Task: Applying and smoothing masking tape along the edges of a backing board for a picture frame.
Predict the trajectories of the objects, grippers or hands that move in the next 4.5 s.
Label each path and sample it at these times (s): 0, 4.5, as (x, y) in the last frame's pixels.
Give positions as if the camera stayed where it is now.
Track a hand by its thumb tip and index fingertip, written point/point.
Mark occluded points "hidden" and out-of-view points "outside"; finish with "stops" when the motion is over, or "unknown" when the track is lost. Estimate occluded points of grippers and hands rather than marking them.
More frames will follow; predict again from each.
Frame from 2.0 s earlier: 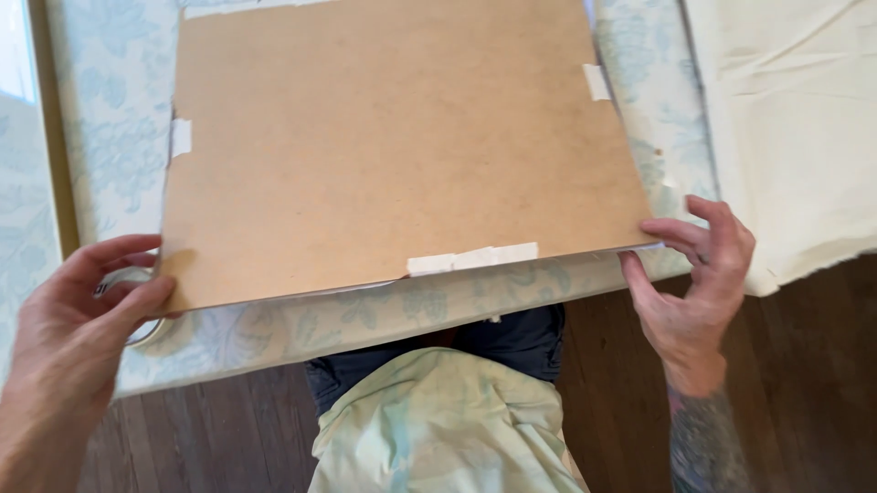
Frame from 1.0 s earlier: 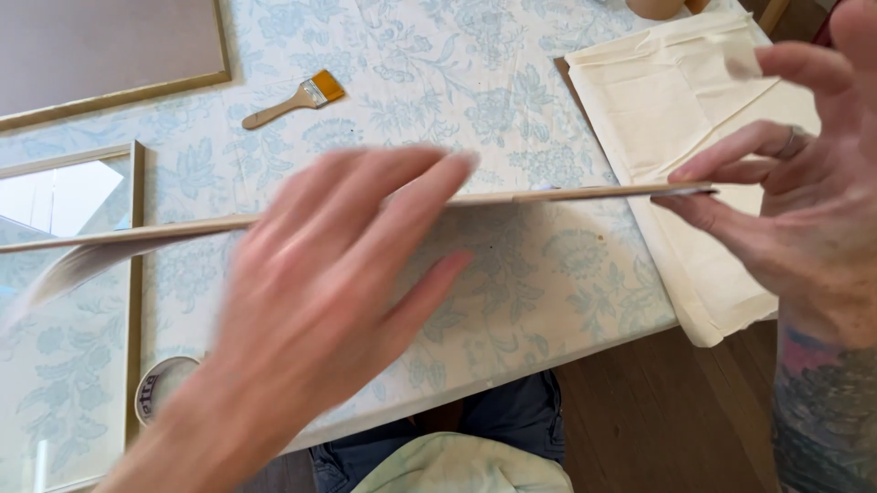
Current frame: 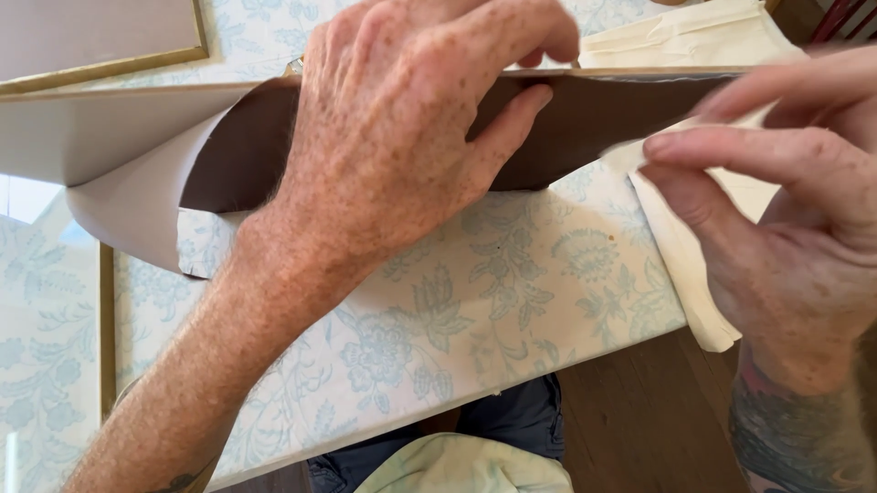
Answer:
backing board covered with brown fabric: (473, 137) (448, 145)
strip of masking tape: (625, 155) (579, 19)
left hand: (534, 77)/(544, 68) (552, 22)/(500, 34)
right hand: (636, 143)/(665, 138) (587, 60)/(691, 81)

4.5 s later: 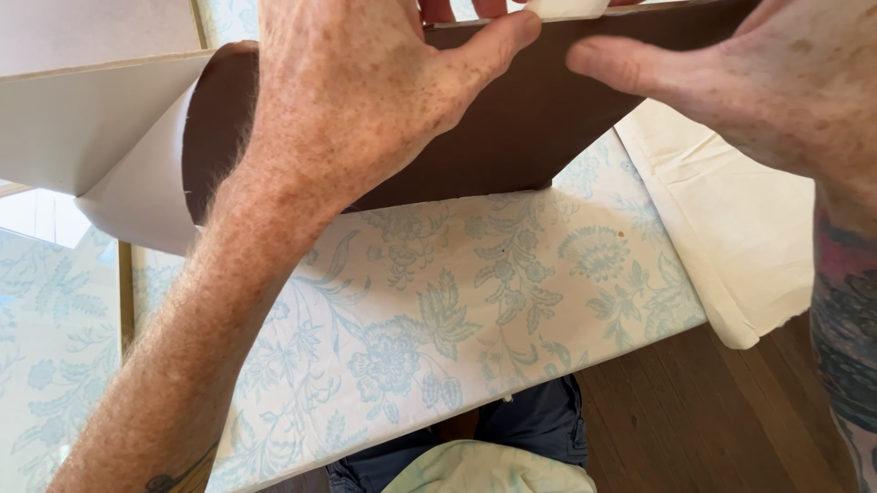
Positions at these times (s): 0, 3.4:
backing board covered with brown fabric: (438, 144) (404, 135)
strip of masking tape: (565, 8) outside
left hand: (526, 12)/(475, 29) outside

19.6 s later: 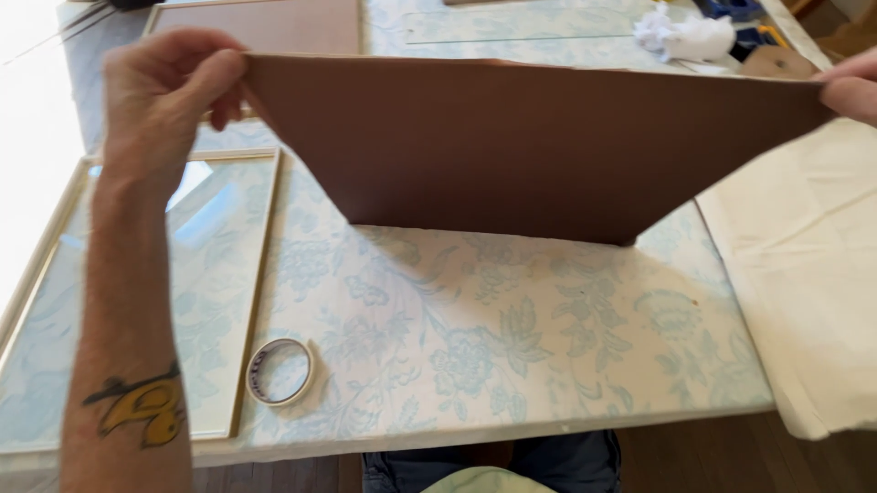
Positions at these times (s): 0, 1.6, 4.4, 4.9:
backing board covered with brown fabric: (510, 148) (520, 162) hidden (491, 289)
left hand: (244, 56)/(246, 55) (218, 136)/(222, 117) unknown

